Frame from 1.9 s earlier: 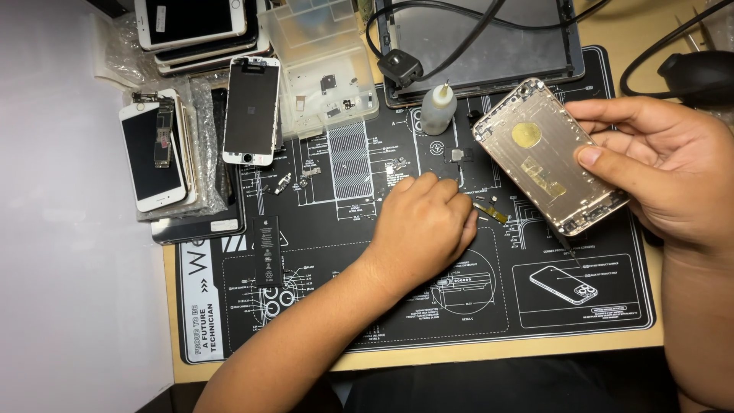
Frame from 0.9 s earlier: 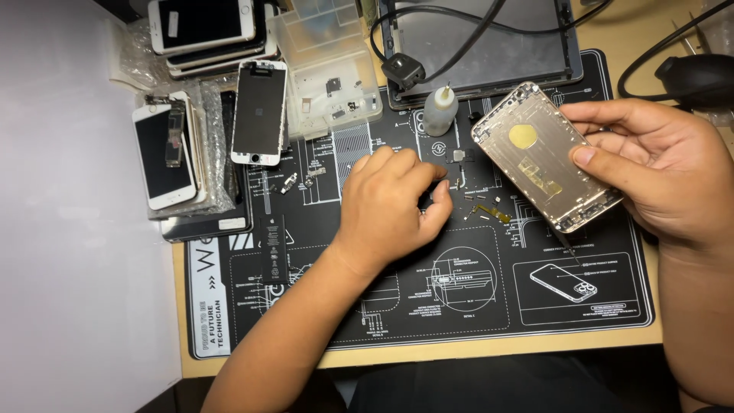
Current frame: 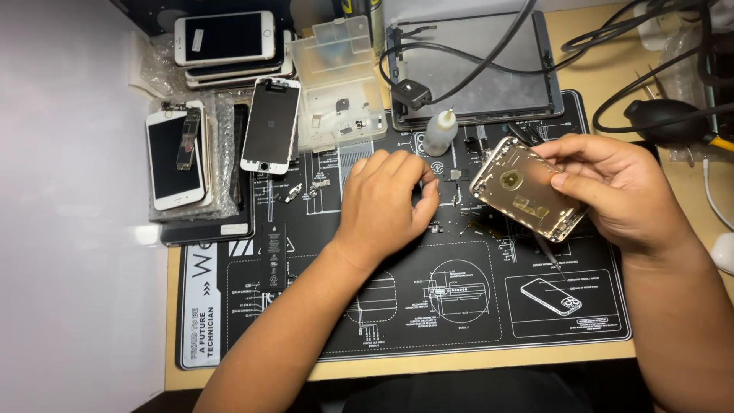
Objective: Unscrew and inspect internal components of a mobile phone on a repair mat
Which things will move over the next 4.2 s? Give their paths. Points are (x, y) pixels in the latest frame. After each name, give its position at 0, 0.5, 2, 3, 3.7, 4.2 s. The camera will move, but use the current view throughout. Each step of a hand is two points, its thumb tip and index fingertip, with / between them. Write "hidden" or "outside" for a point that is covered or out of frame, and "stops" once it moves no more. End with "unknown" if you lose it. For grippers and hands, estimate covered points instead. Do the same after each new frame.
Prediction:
gold phone rear housing: (529, 189) (524, 204) (466, 230) (440, 232) (425, 243) (424, 246)
left hand: (429, 181)/(421, 185) (410, 200)/(406, 202) (417, 218)/(422, 191) (394, 215)/(399, 170) (402, 223)/(415, 174) (403, 228)/(417, 179)
right hand: (552, 178)/(539, 151) (547, 190)/(531, 164) (490, 217)/(484, 193) (476, 230)/(462, 204) (453, 253)/(435, 221) (450, 251)/(434, 233)

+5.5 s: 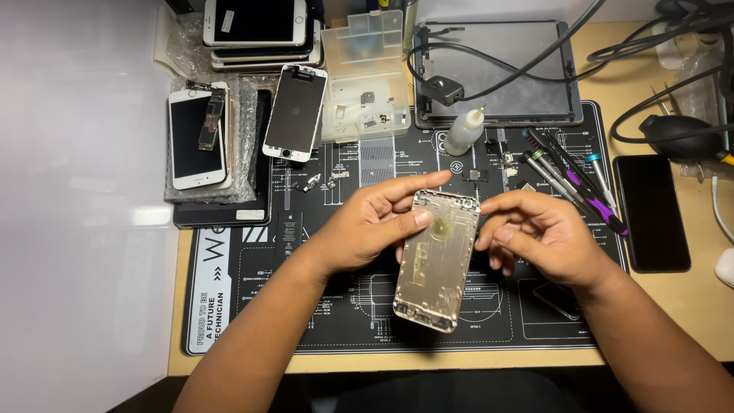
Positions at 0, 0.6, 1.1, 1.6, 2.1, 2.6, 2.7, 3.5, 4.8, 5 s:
gold phone rear housing: (437, 260) (388, 249) (299, 221) (309, 232) (290, 213) (237, 266) (235, 269) (239, 278) (254, 283) (254, 283)
left hand: (427, 217)/(447, 177) (392, 209)/(410, 176) (318, 202)/(342, 182) (335, 222)/(326, 212) (300, 192)/(322, 186) (224, 227)/(238, 220) (222, 232)/(233, 230) (239, 252)/(220, 244) (215, 145)/(186, 129) (275, 121)/(238, 118)

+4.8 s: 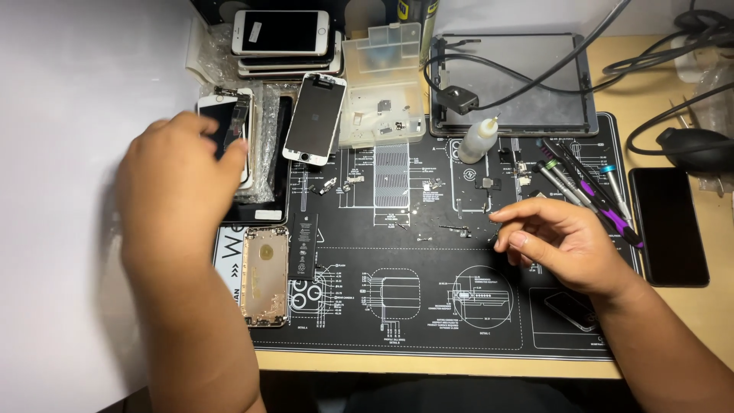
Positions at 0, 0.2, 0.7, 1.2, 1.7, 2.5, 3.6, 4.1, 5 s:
white-framed phone screen assembly: (314, 118) (314, 118) (317, 117) (314, 118) (505, 236) (514, 235) (517, 233) (514, 229) (498, 217)
gray metal screen backplate: hidden hidden hidden hidden (324, 115) (322, 116) (318, 106) (487, 202) (495, 213)
left hand: (240, 144)/(214, 128) (297, 123)/(262, 119) (343, 164)/(299, 134) (331, 170)/(285, 135) (474, 300)/(455, 224) (354, 143)/(295, 134) (329, 143)/(306, 139) (454, 247)/(461, 169) (463, 251)/(468, 187)
right hand: (515, 237)/(495, 219) (515, 237)/(497, 217) (520, 236)/(499, 217) (518, 236)/(498, 216) (524, 275)/(487, 200) (516, 280)/(504, 204) (519, 278)/(509, 202) (512, 261)/(517, 190) (513, 255)/(497, 182)

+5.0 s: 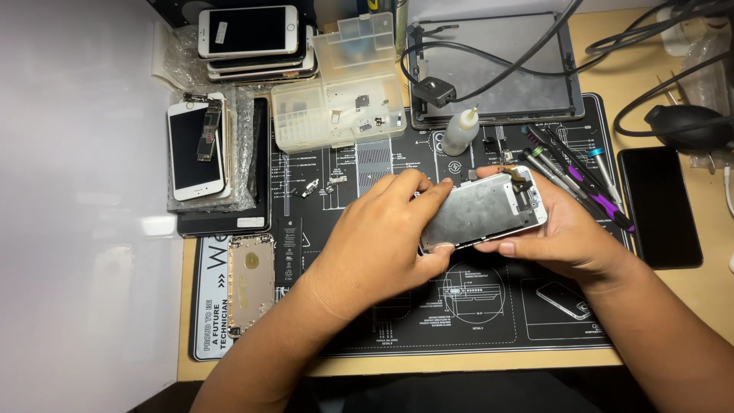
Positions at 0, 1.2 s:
right hand: (499, 250)/(480, 175) (521, 202)/(480, 178)

